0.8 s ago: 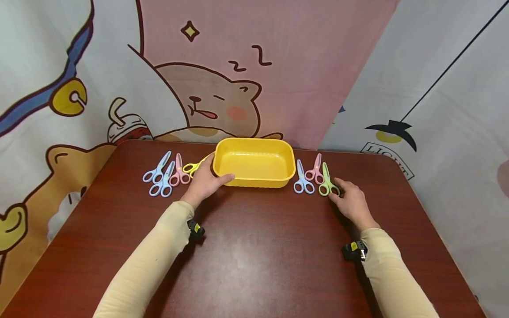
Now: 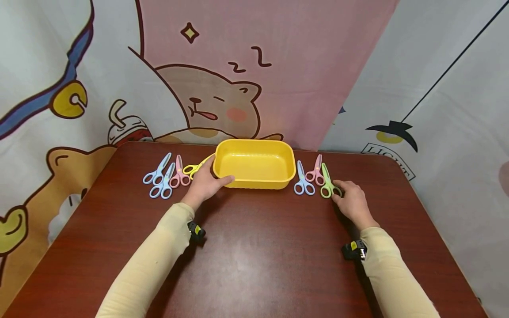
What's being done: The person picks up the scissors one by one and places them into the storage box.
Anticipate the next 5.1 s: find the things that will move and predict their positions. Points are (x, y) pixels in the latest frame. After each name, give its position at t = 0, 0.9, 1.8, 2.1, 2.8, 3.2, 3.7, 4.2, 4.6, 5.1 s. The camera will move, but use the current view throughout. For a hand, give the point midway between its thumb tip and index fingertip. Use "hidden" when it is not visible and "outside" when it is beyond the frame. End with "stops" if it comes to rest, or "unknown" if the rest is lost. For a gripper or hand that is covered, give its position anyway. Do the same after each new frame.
green scissors: (328, 183) (333, 184) (334, 182) (336, 181) (336, 180) (336, 180) (336, 176) (333, 173) (328, 171) (321, 166)
right hand: (340, 188) (348, 187) (349, 186) (349, 184) (350, 184) (351, 181) (352, 178) (348, 174) (343, 172) (337, 167)

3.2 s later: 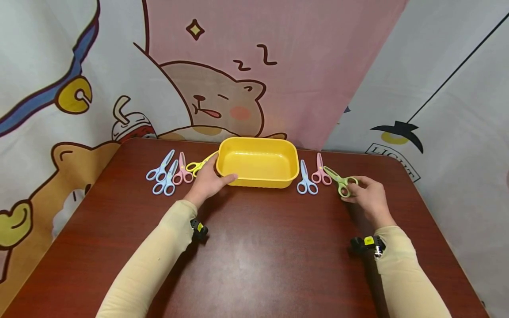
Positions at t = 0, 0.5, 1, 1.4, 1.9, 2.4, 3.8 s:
green scissors: (340, 180) (340, 176) (337, 173) (332, 171) (325, 166) (318, 163) (295, 159)
right hand: (354, 182) (356, 179) (352, 174) (347, 172) (341, 168) (334, 163) (309, 157)

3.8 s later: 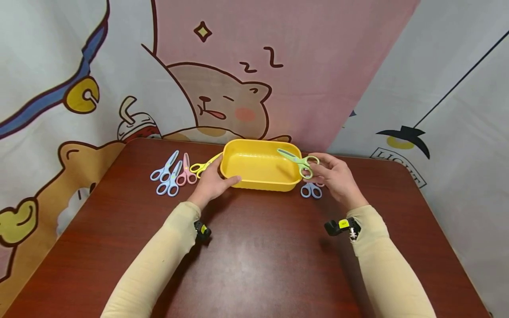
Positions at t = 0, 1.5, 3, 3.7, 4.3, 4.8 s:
green scissors: (299, 162) (276, 159) (257, 166) (252, 173) (252, 176) (254, 178)
right hand: (314, 160) (291, 155) (269, 161) (264, 167) (264, 171) (266, 171)

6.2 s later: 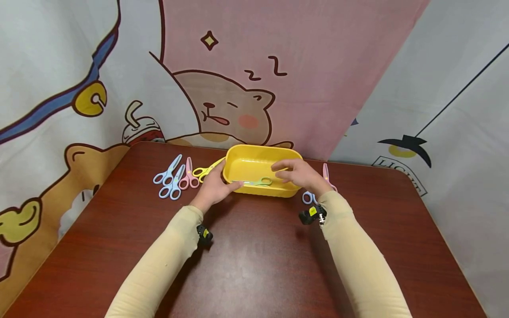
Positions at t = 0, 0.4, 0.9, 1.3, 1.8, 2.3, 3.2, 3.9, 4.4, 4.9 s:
right hand: (280, 172) (286, 170) (300, 169) (312, 168) (322, 172) (327, 175) (339, 181) (338, 186) stops

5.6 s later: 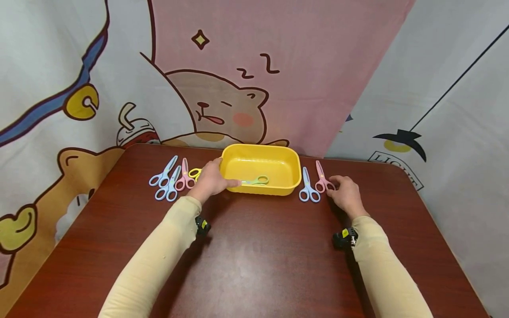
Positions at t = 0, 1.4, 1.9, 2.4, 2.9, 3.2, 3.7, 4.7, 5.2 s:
pink scissors: (322, 178) (323, 178) (323, 178) (323, 178) (323, 179) (324, 178) (326, 176) (327, 167) (323, 165)
right hand: (335, 185) (341, 180) (339, 179) (337, 179) (339, 179) (340, 177) (342, 176) (344, 168) (342, 165)

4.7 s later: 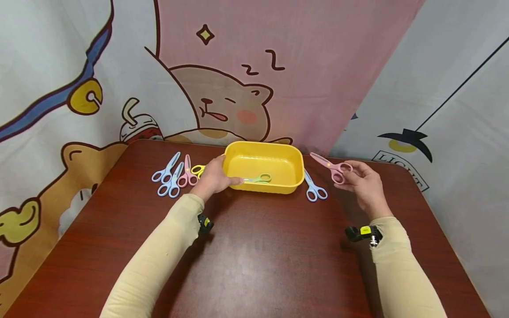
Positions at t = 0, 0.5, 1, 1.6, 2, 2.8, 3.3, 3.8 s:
pink scissors: (331, 166) (328, 163) (324, 160) (317, 159) (311, 159) (302, 160) (295, 159) (291, 159)
right hand: (348, 167) (346, 164) (342, 162) (335, 159) (330, 158) (318, 157) (312, 156) (306, 153)

